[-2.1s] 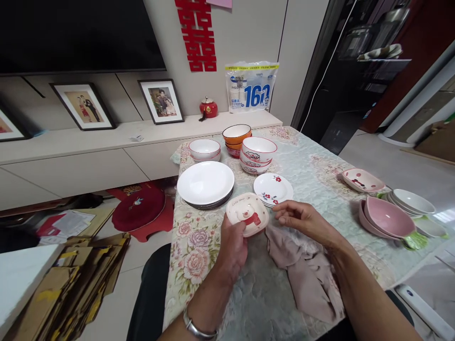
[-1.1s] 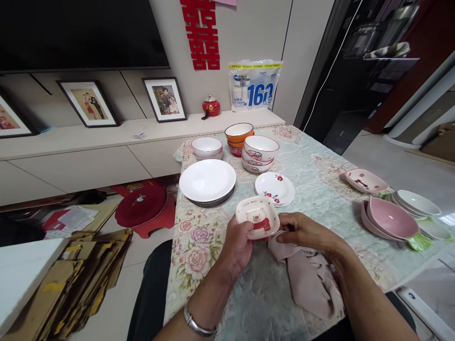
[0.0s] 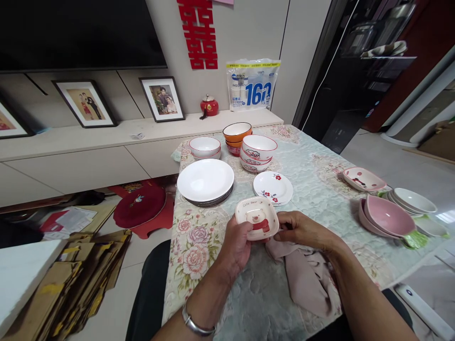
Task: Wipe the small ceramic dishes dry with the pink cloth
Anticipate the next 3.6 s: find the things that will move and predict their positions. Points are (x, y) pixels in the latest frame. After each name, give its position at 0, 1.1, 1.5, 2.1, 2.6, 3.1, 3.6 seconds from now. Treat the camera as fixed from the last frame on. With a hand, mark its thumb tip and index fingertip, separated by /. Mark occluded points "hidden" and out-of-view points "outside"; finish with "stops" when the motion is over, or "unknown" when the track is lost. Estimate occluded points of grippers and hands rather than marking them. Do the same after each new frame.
small cream square dish with red cartoon print: (257, 218) (258, 218) (258, 218) (260, 220) (263, 223) stops
pink cloth: (305, 271) (305, 271) (306, 271) (295, 244) (285, 258) (286, 256) (290, 258)
left hand: (259, 228)/(257, 206) (259, 227)/(257, 206) (259, 227)/(257, 206) (265, 230)/(261, 208) (273, 242)/(269, 214) (273, 240)/(267, 208) (276, 253)/(271, 213)
right hand: (276, 239)/(268, 236) (274, 238)/(266, 237) (274, 238)/(266, 237) (290, 204)/(291, 202) (268, 216)/(264, 217) (274, 219)/(270, 222) (273, 230)/(264, 230)

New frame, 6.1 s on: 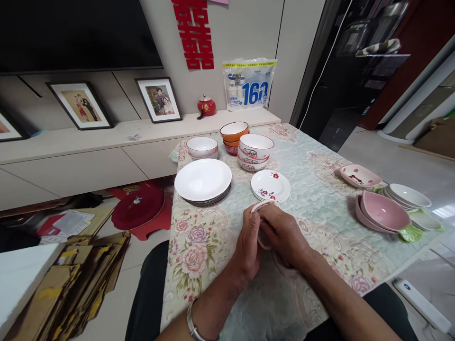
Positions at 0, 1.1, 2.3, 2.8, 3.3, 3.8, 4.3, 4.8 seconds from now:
small cream square dish with red cartoon print: (262, 222) hidden (270, 231) (268, 234) (266, 233) (264, 230) (265, 231) (266, 226)
pink cloth: (283, 260) (285, 263) (296, 251) (291, 263) (291, 267) (293, 264) stops
right hand: (261, 221)/(258, 226) (260, 224)/(262, 232) (281, 201)/(279, 205) (272, 215)/(265, 218) (268, 220)/(258, 218) (271, 213)/(265, 207) (269, 215)/(262, 210) (274, 211)/(269, 210)

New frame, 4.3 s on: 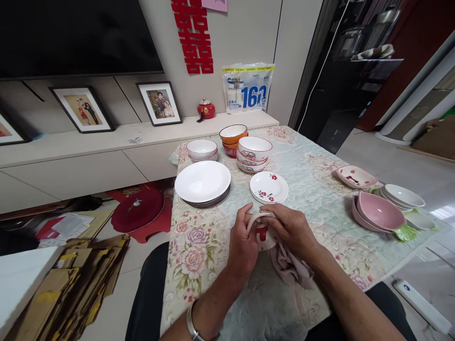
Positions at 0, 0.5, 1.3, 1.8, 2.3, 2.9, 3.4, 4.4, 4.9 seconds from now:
small cream square dish with red cartoon print: (263, 231) (264, 227) (258, 220) (258, 224) (260, 223) (253, 218) (254, 225) stops
pink cloth: (290, 263) (290, 263) (287, 262) (286, 264) (288, 263) (289, 261) (276, 252) (253, 212) (257, 216)
left hand: (257, 220)/(254, 205) (261, 220)/(255, 206) (252, 212)/(247, 201) (254, 214)/(254, 209) (259, 218)/(255, 208) (252, 213)/(248, 205) (260, 229)/(259, 208) unknown
right hand: (267, 215)/(260, 210) (272, 212)/(267, 210) (268, 209)/(266, 209) (265, 213)/(267, 214) (270, 211)/(273, 214) (276, 206)/(273, 216) (263, 220)/(256, 204) (255, 222)/(252, 229) (257, 222)/(249, 217)

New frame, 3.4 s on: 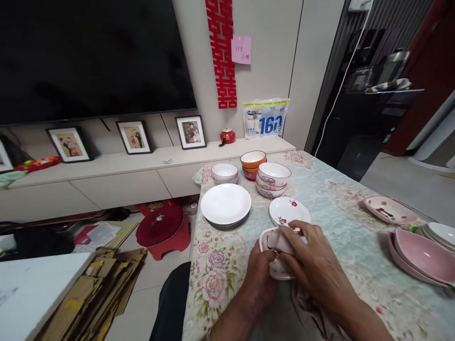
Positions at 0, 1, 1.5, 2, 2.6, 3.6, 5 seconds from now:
small cream square dish with red cartoon print: (276, 254) (278, 254) (279, 255) (279, 254) (276, 249) (285, 261) (281, 251)
pink cloth: (302, 289) (274, 240) (278, 244) (275, 250) (301, 305) (305, 295) (304, 292)
right hand: (285, 249)/(277, 232) (277, 251)/(274, 259) (279, 251)/(270, 244) (276, 256)/(269, 263) (275, 255)/(265, 255) (290, 234)/(284, 233) (292, 235)/(295, 240)

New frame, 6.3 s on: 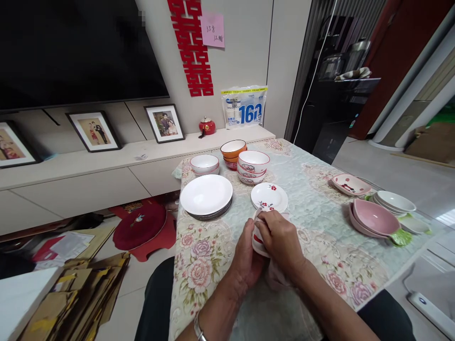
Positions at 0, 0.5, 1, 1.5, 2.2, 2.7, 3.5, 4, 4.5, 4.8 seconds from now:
pink cloth: (276, 270) (278, 270) (282, 277) (290, 249) (286, 262) (282, 260) (281, 261) (275, 260) (282, 262) (276, 260)
right hand: (261, 221)/(258, 221) (259, 229)/(253, 233) (259, 239)/(257, 239) (277, 208)/(273, 206) (265, 221)/(260, 221) (267, 227)/(255, 224) (269, 226)/(256, 218) (260, 220)/(255, 214) (270, 226)/(259, 225) (261, 222)/(254, 219)

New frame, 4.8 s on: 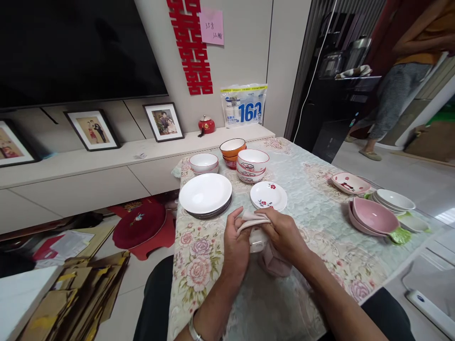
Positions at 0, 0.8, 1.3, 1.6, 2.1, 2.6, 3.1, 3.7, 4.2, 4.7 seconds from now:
pink cloth: (275, 259) (277, 259) (278, 258) (277, 258) (281, 258) (284, 262) (274, 236) (262, 242) (266, 243) (274, 259)
left hand: (254, 221)/(243, 209) (256, 223)/(248, 211) (258, 222)/(252, 216) (257, 222)/(255, 220) (261, 224)/(255, 218) (256, 223)/(251, 215) (262, 243)/(261, 218) (259, 249)/(260, 229) (264, 251)/(259, 215) (252, 214)/(262, 213)
right hand: (260, 220)/(253, 217) (264, 221)/(258, 220) (265, 219)/(266, 222) (263, 219)/(260, 221) (267, 220)/(269, 222) (266, 216)/(268, 226) (276, 212)/(266, 199) (259, 234)/(253, 239) (264, 229)/(260, 228) (266, 235)/(262, 239)

